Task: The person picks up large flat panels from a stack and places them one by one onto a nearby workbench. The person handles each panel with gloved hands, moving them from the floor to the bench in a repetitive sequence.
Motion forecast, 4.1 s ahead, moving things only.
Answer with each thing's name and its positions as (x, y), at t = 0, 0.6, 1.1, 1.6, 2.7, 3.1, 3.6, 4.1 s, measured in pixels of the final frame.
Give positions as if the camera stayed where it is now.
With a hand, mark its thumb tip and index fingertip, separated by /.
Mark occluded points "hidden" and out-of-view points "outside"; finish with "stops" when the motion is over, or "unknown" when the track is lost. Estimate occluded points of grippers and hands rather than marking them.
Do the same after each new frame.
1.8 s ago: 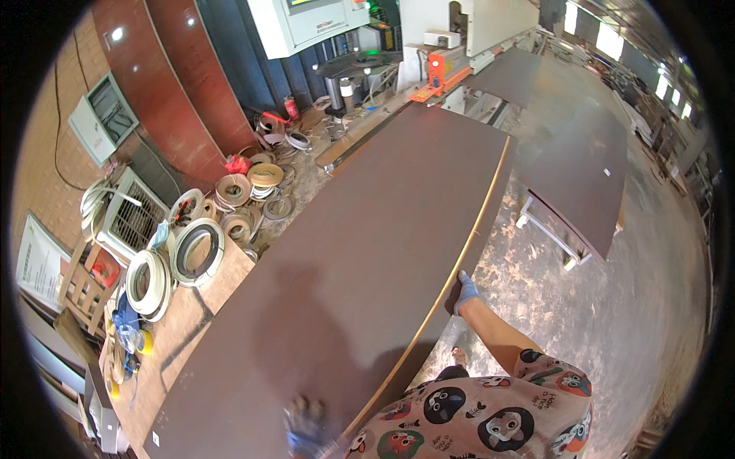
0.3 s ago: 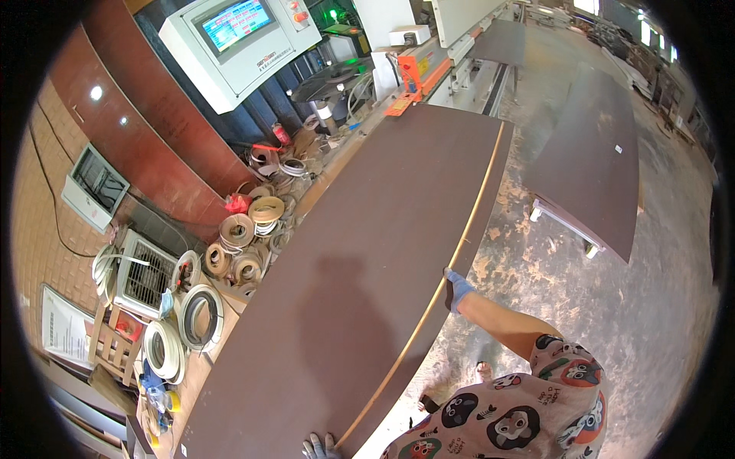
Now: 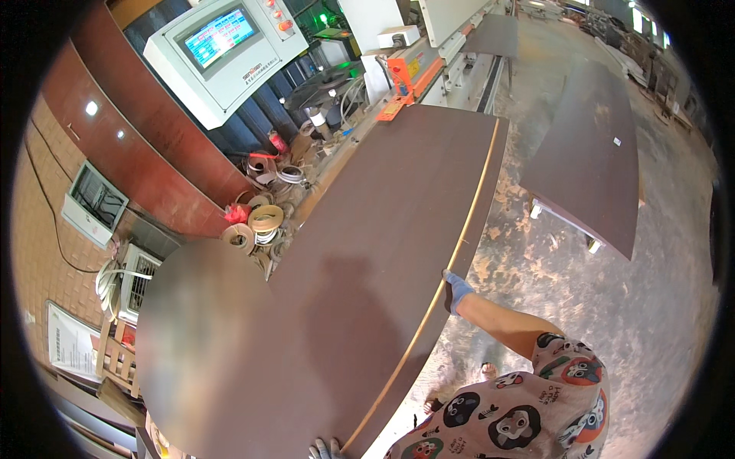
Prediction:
wide brown panel with a light groove: (367, 247) (376, 246) (465, 205) (521, 80) stops
wide brown panel with sawdust and a white label: (587, 132) (587, 132) (587, 132) (587, 132) (610, 131) (611, 172) (601, 215) (575, 267)
left hand: (351, 452)/(337, 437) (376, 432)/(358, 404) (454, 368)/(448, 348) (525, 259)/(524, 259) (533, 229)/(535, 234) (519, 309)/(522, 308) (569, 367)/(565, 363) (506, 423)/(510, 416)
right hand: (442, 269)/(439, 272) (455, 229)/(450, 236) (552, 341)/(546, 344) (607, 288)/(601, 289) (615, 290)/(611, 292) (621, 331)/(610, 333) (619, 318)/(603, 320) (570, 383)/(548, 389)

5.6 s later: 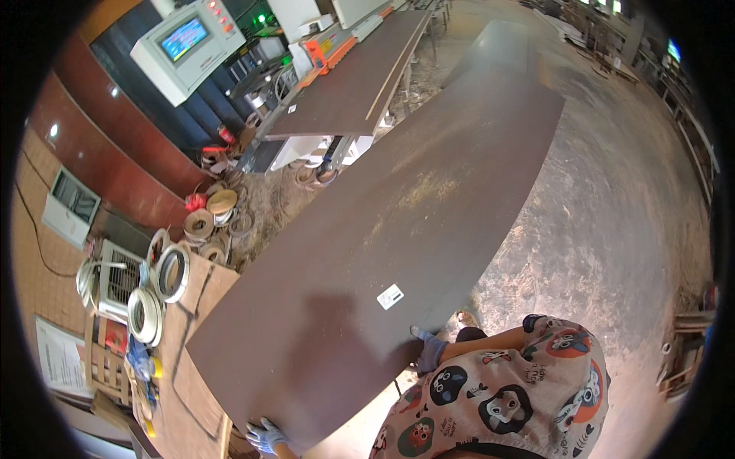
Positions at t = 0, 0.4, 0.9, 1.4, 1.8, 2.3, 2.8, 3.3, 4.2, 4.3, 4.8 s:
wide brown panel with sawdust and a white label: (402, 235) (423, 196) (440, 180) (421, 183) (359, 207) (308, 207) (285, 200) (275, 172) (277, 142) (276, 143) (292, 153)
left hand: (266, 414)/(250, 419) (271, 346)/(250, 348) (346, 187)/(334, 196) (310, 203)/(300, 215) (238, 262)/(232, 272) (212, 297)/(207, 303) (334, 378)/(316, 363) (314, 373)/(296, 348) (297, 346)/(283, 322) (298, 341)/(286, 319) (318, 310)/(304, 282)
right hand: (425, 321)/(411, 333) (478, 261)/(462, 270) (543, 176)/(530, 180) (524, 194)/(510, 199) (468, 208)/(452, 214) (402, 213)/(396, 223) (386, 209)/(381, 219) (357, 188)/(354, 195) (351, 184)/(350, 189) (352, 180)/(351, 186) (368, 149)/(367, 157)

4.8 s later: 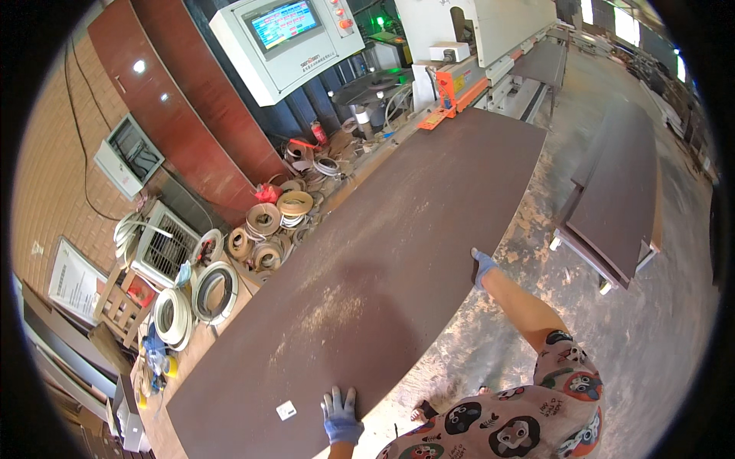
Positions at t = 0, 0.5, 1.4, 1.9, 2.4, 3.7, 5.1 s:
wide brown panel with sawdust and a white label: (385, 252) (390, 291) (380, 381) (446, 311) (475, 254) (517, 153) (544, 79)
long narrow brown panel: (622, 172) (622, 172) (622, 172) (622, 172) (622, 172) (622, 172) (591, 241)
left hand: (358, 419)/(352, 391) (401, 372)/(387, 344) (305, 454)/(280, 435) (329, 436)/(297, 415) (357, 407)/(328, 385) (444, 305)/(428, 276) (552, 346)/(553, 349)
right hand: (468, 246)/(463, 252) (497, 339)/(488, 344) (536, 429)/(536, 427) (562, 436)/(564, 432) (566, 418)/(565, 419) (607, 321)/(604, 324) (562, 351)/(552, 358)

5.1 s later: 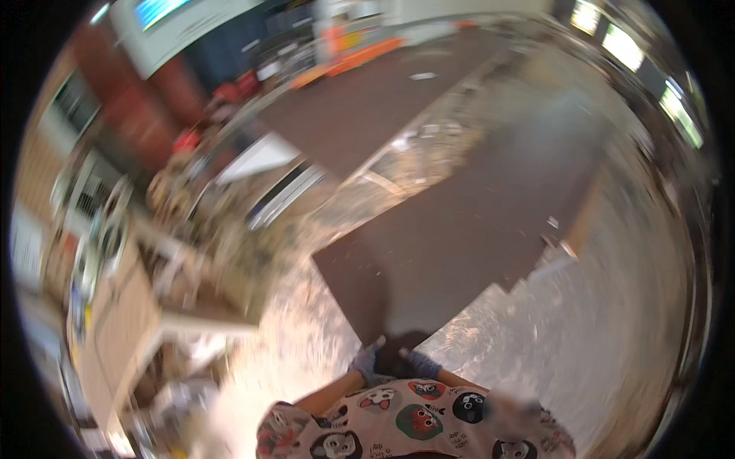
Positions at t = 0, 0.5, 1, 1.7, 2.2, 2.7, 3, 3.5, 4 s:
long narrow brown panel: (471, 224) (324, 327) (242, 331) (325, 277) (320, 277) (205, 276) (175, 276) (162, 257) (162, 249)
left hand: (380, 339)/(388, 340) (212, 426)/(216, 418) (179, 400)/(185, 390) (211, 291)/(200, 279) (205, 262)/(204, 272) (119, 314)/(121, 324) (114, 336)/(118, 345) (124, 330)/(119, 319) (181, 377)/(171, 354)
right hand: (402, 344)/(394, 349) (460, 280)/(441, 279) (274, 369)/(272, 370) (477, 275)/(462, 269) (470, 278)/(454, 270) (329, 290)/(316, 286) (266, 287)/(264, 288) (250, 267)/(252, 274) (247, 232)/(274, 221)

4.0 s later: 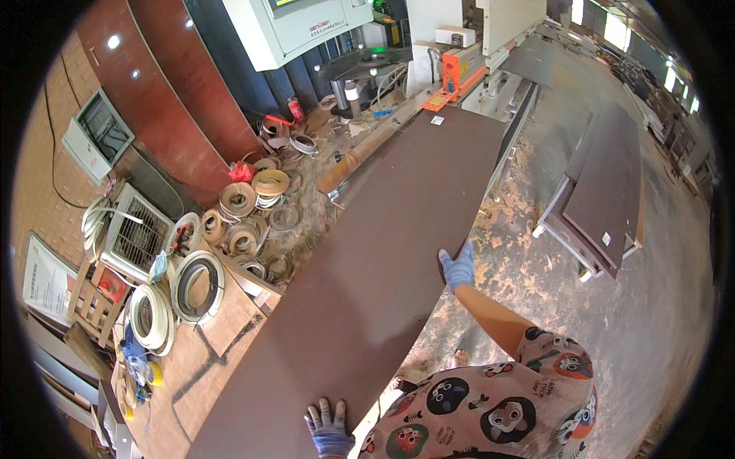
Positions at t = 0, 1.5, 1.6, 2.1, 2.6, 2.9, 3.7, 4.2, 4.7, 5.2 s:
long narrow brown panel: (362, 275) (414, 168) (416, 164) (430, 178) (462, 199) (390, 264) (414, 290) (496, 217) (496, 229) (502, 192)
left hand: (354, 424)/(341, 401) (360, 347)/(358, 312) (362, 345)/(361, 309) (398, 297)/(395, 261) (417, 287)/(408, 252) (367, 332)/(351, 297) (357, 363)/(337, 335) (358, 352)/(340, 329) (355, 357)/(330, 336) (335, 355)/(303, 343)
right hand: (441, 251)/(467, 239) (426, 223)/(446, 204) (428, 220)/(449, 201) (458, 188)/(471, 175) (518, 379)/(520, 380) (511, 413)/(512, 412) (487, 408)/(489, 404) (518, 388)/(518, 388) (527, 392)/(526, 391) (538, 378)/(535, 379)

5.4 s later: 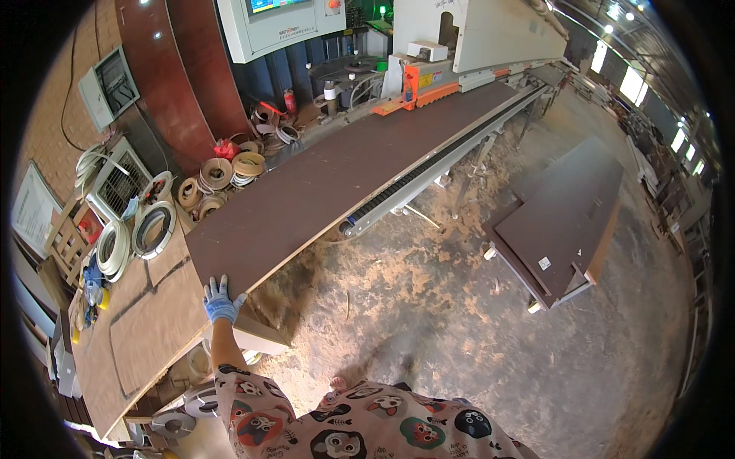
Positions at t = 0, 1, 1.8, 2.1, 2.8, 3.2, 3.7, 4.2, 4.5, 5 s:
long narrow brown panel: (358, 158) (401, 129) (481, 119) (494, 106) (469, 109) stops
long narrow brown panel with label and slots: (567, 204) (567, 204) (569, 204) (569, 201) (527, 223) (489, 266) (348, 307) (397, 283) (426, 266) (448, 262)
left hand: (245, 297)/(223, 276) (321, 237)/(299, 217) (366, 197)/(347, 179) (382, 190)/(366, 171) (453, 329)/(453, 329) (361, 377)/(362, 374) (182, 404)/(191, 389) (192, 368)/(205, 361) (213, 340)/(189, 340) (320, 244)/(310, 252)
right hand: (449, 393)/(449, 393) (448, 395)/(449, 390) (547, 294)/(543, 297) (546, 295)/(540, 295) (454, 350)/(449, 348) (523, 329)/(508, 325) (423, 332)/(403, 329) (414, 333)/(397, 328) (481, 294)/(469, 292) (515, 279)/(502, 278)

